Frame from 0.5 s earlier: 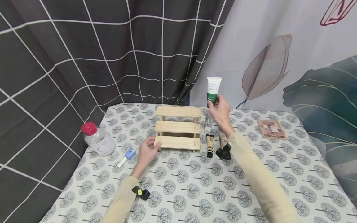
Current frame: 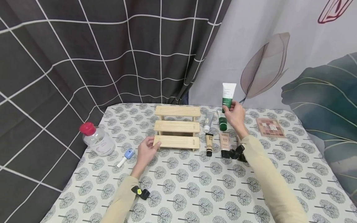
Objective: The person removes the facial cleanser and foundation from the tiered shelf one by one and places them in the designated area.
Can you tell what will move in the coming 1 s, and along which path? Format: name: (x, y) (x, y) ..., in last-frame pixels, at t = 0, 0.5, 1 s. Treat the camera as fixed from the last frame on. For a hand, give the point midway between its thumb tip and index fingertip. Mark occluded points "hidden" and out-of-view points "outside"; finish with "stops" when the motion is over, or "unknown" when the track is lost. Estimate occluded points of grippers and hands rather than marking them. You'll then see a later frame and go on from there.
white and green facial cleanser tube: (228, 96) (238, 105) (240, 116)
right hand: (230, 105) (240, 114) (243, 124)

